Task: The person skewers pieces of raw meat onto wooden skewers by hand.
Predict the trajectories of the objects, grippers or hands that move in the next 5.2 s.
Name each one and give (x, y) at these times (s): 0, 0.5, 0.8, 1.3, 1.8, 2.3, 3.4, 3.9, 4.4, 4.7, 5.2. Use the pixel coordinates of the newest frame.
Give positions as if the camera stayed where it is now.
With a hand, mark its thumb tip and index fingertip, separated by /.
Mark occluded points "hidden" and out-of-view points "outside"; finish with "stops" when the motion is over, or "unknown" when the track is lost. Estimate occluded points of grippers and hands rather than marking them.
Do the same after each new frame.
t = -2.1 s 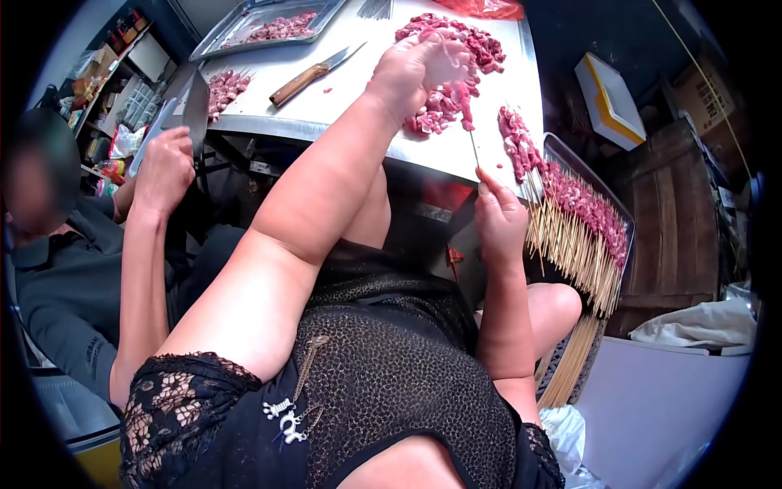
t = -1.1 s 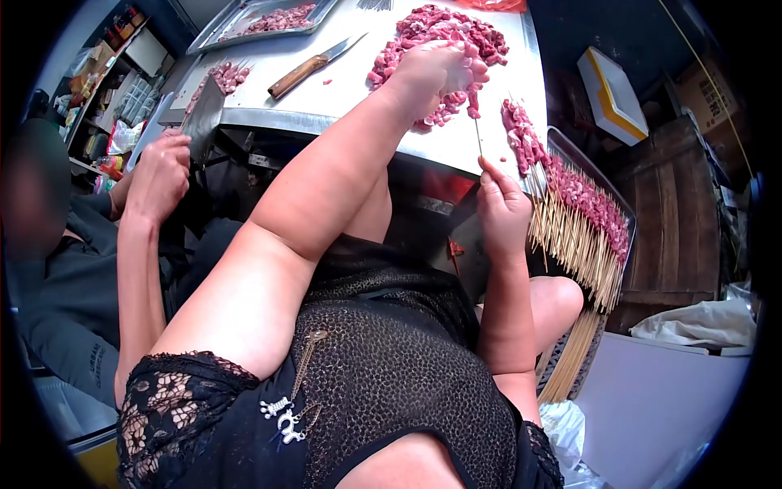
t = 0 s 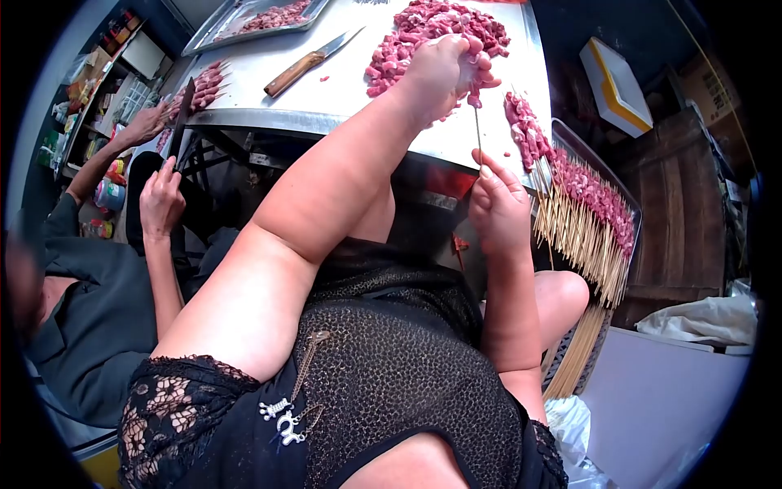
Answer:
wooden skewer with meat: (475, 108) (467, 116) (487, 115) (516, 135) hidden hidden hidden hidden hidden hidden hidden
bunch of meat skewers: (530, 142) (530, 142) (530, 142) (530, 142) (533, 149) (580, 201) hidden hidden hidden hidden hidden
bunch of bare wooden skewers: hidden hidden hidden hidden hidden hidden (578, 352) (657, 134) (568, 98) (548, 85) (547, 84)
wooden skewer with meat: hidden hidden hidden hidden hidden hidden hidden hidden (525, 93) (510, 91) (508, 90)
left hand: (460, 40)/(480, 47) (473, 39)/(489, 53) (436, 20)/(486, 47) (458, 26)/(479, 44) (487, 57)/(478, 45) (508, 71)/(513, 63) (438, 30)/(439, 23) (482, 74)/(479, 71) (476, 25)/(485, 30) (482, 23)/(482, 25) (483, 23)/(482, 18)
right hand: (484, 171)/(473, 154) (473, 169)/(464, 151) (489, 179)/(482, 159) (526, 180)/(526, 159) (556, 218)/(564, 203) (585, 226)/(584, 230) (583, 375)/(581, 377) (614, 171)/(617, 174) (549, 160)/(540, 151) (539, 160)/(531, 152) (538, 159)/(530, 150)

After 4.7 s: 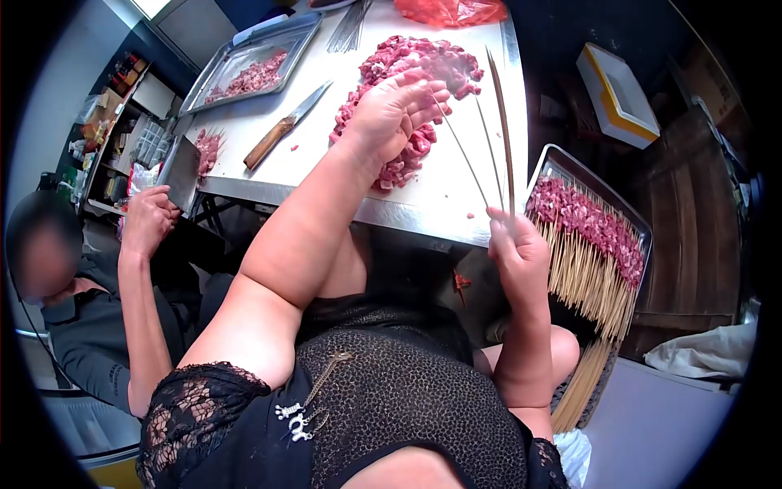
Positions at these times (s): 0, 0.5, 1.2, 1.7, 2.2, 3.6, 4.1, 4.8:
bunch of bare wooden skewers: (506, 134) (503, 134) (520, 136) (510, 133) (524, 133) (491, 135) stops
wooden skewer with meat: (462, 149) (458, 150) (466, 152) (464, 155) (468, 159) (450, 161) (449, 160) (459, 160)
left hand: (421, 77)/(427, 75) (418, 79)/(422, 70) (429, 84)/(440, 80) (415, 83)/(440, 88) (441, 100)/(464, 108) (394, 76)/(410, 81) (402, 86)/(410, 81) (424, 107)/(429, 90)

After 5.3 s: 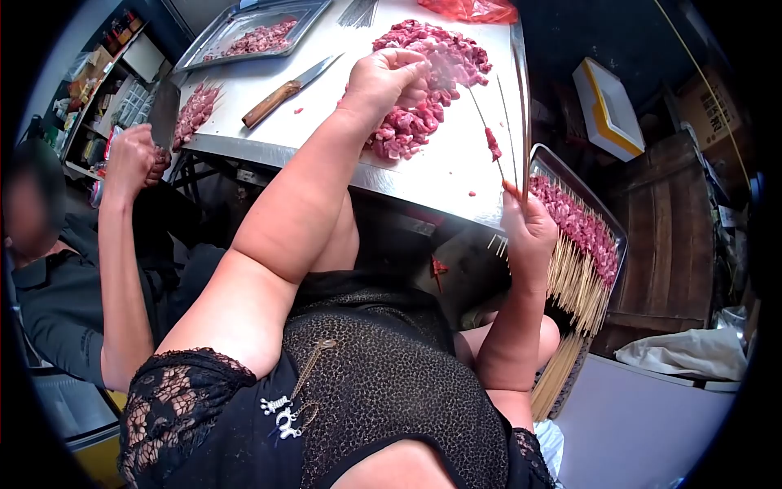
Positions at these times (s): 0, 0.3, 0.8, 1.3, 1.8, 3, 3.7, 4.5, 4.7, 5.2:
bunch of bare wooden skewers: (525, 122) (506, 125) (498, 127) (501, 123) (500, 123) (507, 127) (520, 123) (569, 139) (568, 133) (534, 134)
wooden skewer with meat: (489, 134) (477, 137) (472, 139) (468, 139) (464, 140) (469, 141) (474, 135) (510, 123) (509, 121) (481, 132)
left hand: (425, 65)/(416, 57) (441, 63)/(443, 93) (454, 84)/(460, 95) (419, 55)/(436, 65) (430, 62)/(437, 63) (428, 62)/(448, 67) (448, 66)/(471, 73) (457, 48)/(457, 49) (440, 49)/(438, 43) (435, 44)/(451, 54)
right hand: (509, 197)/(506, 185) (500, 197)/(500, 185) (495, 199)/(495, 186) (492, 198)/(488, 188) (491, 200)/(487, 190) (494, 201)/(490, 191) (489, 195)/(483, 185) (516, 197)/(509, 184) (516, 194)/(508, 180) (495, 201)/(488, 190)

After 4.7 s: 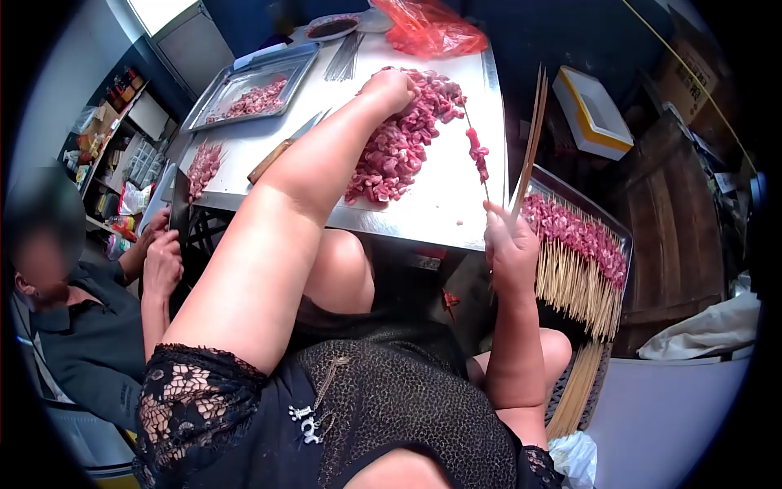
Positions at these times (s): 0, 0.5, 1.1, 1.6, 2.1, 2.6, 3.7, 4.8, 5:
bunch of bare wooden skewers: (533, 147) (501, 155) (493, 157) (489, 155) (497, 151) (501, 147) (488, 153) (529, 160) (536, 161)
wooden skewer with meat: (477, 149) (453, 164) (454, 172) (451, 169) (443, 167) (440, 168) (427, 171) (468, 146) (475, 142)
left hand: (413, 92)/(412, 87) (402, 91)/(417, 98) (416, 109)/(432, 112) (422, 112)/(436, 117) (422, 110)/(439, 117) (417, 109)/(437, 111) (421, 118)/(432, 128) (380, 128)/(375, 127) (388, 120)/(392, 118)
right hand: (493, 214)/(486, 203) (475, 225)/(469, 215) (480, 228)/(474, 221) (476, 227)/(472, 220) (463, 223)/(455, 215) (451, 219)/(446, 208) (446, 224)/(439, 212) unknown

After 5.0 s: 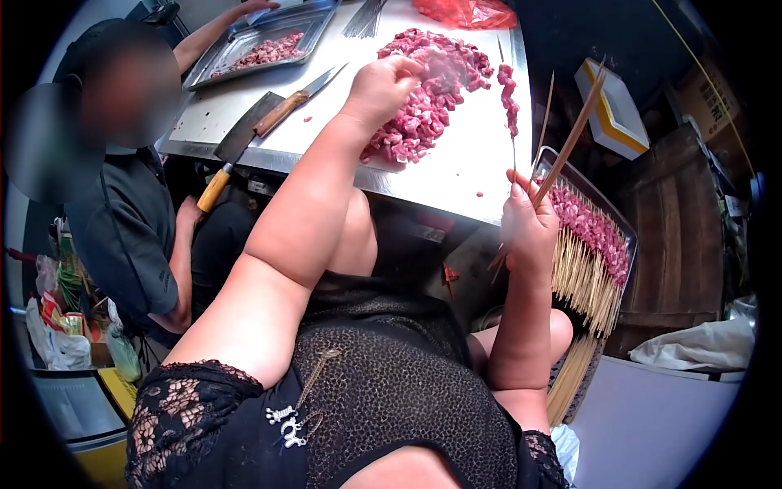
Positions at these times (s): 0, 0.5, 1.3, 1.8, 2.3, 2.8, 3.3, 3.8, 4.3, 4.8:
bunch of bare wooden skewers: (571, 143) (565, 145) (566, 141) (529, 136) (501, 129) (505, 126) (525, 128) (531, 134) (516, 138) (522, 149)
wooden skewer with meat: (510, 112) (506, 114) (507, 116) (476, 128) (462, 137) (465, 137) (470, 135) (471, 131) (465, 140) (468, 151)
left hand: (416, 78)/(420, 76) (410, 80)/(416, 79) (421, 84)/(428, 82) (401, 57)/(414, 64) (411, 58)/(420, 59) (413, 62)/(424, 67) (431, 66)/(448, 64) (449, 74)/(472, 76) (467, 89)/(480, 88) (458, 72)/(471, 90)
right hand: (517, 185)/(510, 172) (514, 188)/(506, 175) (517, 191)/(509, 176) (499, 195)/(490, 182) (489, 201)/(483, 191) (493, 196)/(489, 183) (497, 197)/(487, 189) (488, 193)/(476, 187) (471, 198)/(460, 189) (479, 211)/(468, 204)

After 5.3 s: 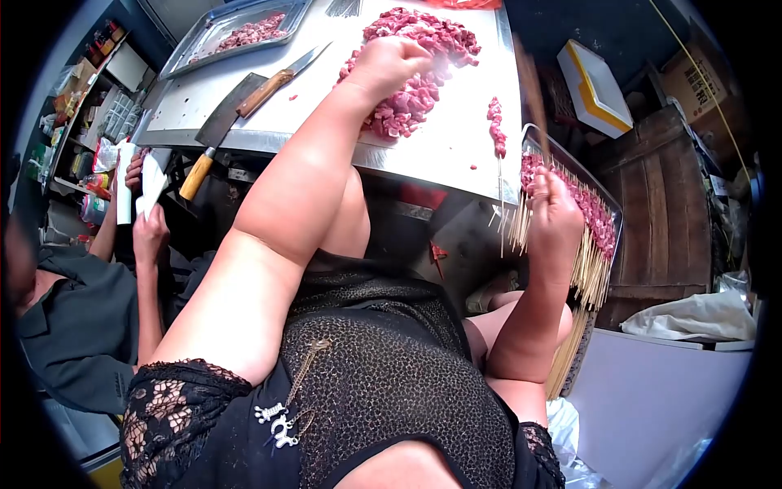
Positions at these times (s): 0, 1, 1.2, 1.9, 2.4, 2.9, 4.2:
bunch of bare wooden skewers: (538, 112) (506, 116) (497, 119) (491, 114) (482, 112) (495, 121) (529, 113)
wooden skewer with meat: hidden (484, 116) (464, 121) (450, 117) (451, 118) (456, 124) (476, 111)
left hand: (428, 63)/(425, 58) (428, 45)/(431, 55) (422, 49)/(429, 45) (431, 49)/(433, 44) (433, 55)/(436, 55) (462, 84)/(465, 79) (479, 102)/(494, 113)
right hand: (537, 181)/(543, 167) (485, 170)/(465, 189) (476, 176)/(458, 181) (468, 176)/(463, 163) (473, 171)/(468, 157) (465, 178)/(461, 164) (477, 167)/(471, 151)

